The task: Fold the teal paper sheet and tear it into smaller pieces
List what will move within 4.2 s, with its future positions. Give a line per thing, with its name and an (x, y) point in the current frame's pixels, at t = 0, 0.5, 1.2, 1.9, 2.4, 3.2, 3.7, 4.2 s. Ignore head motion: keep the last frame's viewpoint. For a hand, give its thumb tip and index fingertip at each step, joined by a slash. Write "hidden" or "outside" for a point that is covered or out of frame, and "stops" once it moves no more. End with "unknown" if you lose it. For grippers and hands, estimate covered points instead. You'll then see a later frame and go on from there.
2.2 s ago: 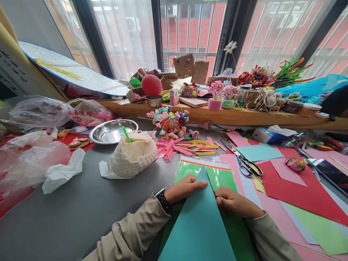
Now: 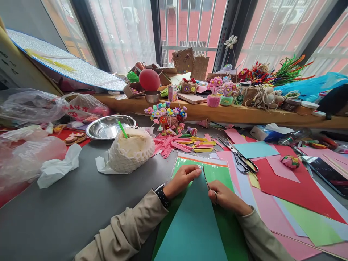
teal paper sheet: (193, 226) (192, 228) (195, 222) (197, 214) (193, 175) (183, 158) (177, 156) (172, 159)
small metal scissors: (208, 185) (208, 186) (207, 186) (214, 180) (232, 164) (217, 173) (212, 175) (205, 183)
left hand: (202, 170)/(195, 179) (202, 171)/(195, 179) (201, 170)/(194, 179) (193, 159)/(192, 167) (193, 162)/(192, 165) (206, 175)/(209, 177) (202, 172)/(203, 179) (197, 169)/(197, 183)
right hand: (209, 193)/(216, 199) (208, 193)/(216, 198) (206, 192)/(215, 199) (204, 188)/(217, 193) (227, 163)/(223, 180) (207, 171)/(207, 177) (208, 179)/(200, 192) (204, 193)/(204, 203)

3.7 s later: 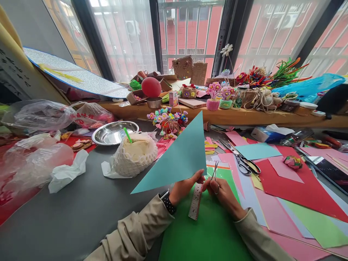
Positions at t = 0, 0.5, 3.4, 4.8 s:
small metal scissors: (214, 176) (208, 184) (208, 184) (210, 184)
left hand: (205, 173)/(205, 180) (200, 170)/(200, 184) (201, 171)/(202, 191) (202, 178)/(203, 184)
right hand: (211, 180)/(203, 193) (206, 193)/(207, 204) (206, 191)/(213, 205) (209, 191)/(213, 203)

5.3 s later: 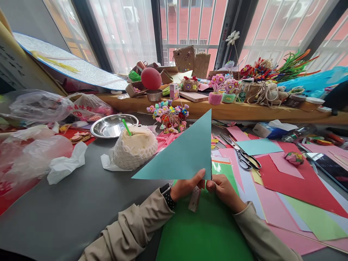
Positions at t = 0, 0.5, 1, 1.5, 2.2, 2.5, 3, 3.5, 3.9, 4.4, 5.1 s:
teal paper sheet: (184, 156) (184, 155) (186, 155) (185, 155) (186, 155) (188, 155) (189, 155) (190, 156) (190, 156) stops
small metal scissors: (212, 176) (211, 176) (212, 176) (212, 176) (213, 175) (215, 174) (215, 174) (215, 174) stops
left hand: (205, 171)/(202, 189) (204, 169)/(203, 187) (204, 170)/(204, 187) (205, 169)/(206, 188) (207, 170)/(203, 190) (208, 171)/(205, 192) stops
right hand: (210, 183)/(213, 195) (210, 182)/(212, 195) (210, 182)/(213, 194) (210, 180)/(212, 193) (213, 181)/(212, 194) (215, 181)/(213, 194) (214, 180)/(215, 193) (214, 179)/(215, 193) (214, 178)/(215, 193) stops

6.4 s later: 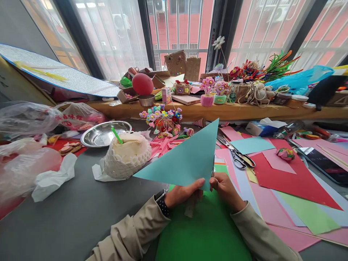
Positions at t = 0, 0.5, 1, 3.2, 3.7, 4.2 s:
small metal scissors: (213, 175) (215, 175) (214, 173) (218, 169) stops
right hand: (210, 179)/(212, 194) (213, 178)/(213, 192) (213, 178)/(214, 192) (216, 174)/(215, 188) (217, 175)/(216, 188) (215, 173)/(216, 188)

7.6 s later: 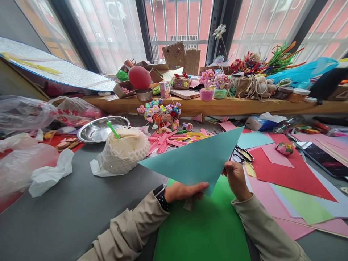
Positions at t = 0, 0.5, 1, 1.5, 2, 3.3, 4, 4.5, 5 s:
teal paper sheet: hidden hidden hidden (196, 172) (205, 160) (217, 150) (218, 147) (221, 153) (213, 145)
small metal scissors: (229, 159) (236, 153) (220, 161) (217, 165) hidden hidden hidden hidden hidden
right hand: (227, 163)/(223, 177) (240, 159)/(224, 171) (215, 165)/(219, 163) (224, 153)/(216, 157) (213, 157)/(212, 161) (201, 169)/(201, 160) (203, 167)/(205, 158) (204, 167)/(206, 169) (207, 163)/(208, 161)

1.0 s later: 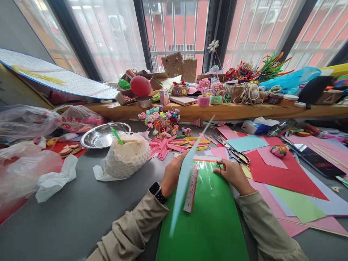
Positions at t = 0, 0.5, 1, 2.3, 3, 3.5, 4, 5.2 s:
teal paper sheet: hidden (196, 175) (204, 163) (214, 153) (215, 150) (218, 156) (210, 148) (198, 146)
right hand: (213, 168)/(217, 166) (221, 156)/(215, 160) (211, 160)/(211, 164) (200, 171)/(200, 163) (202, 170)/(203, 161) (203, 170)/(205, 172) (205, 166)/(206, 164) (227, 153)/(223, 152)

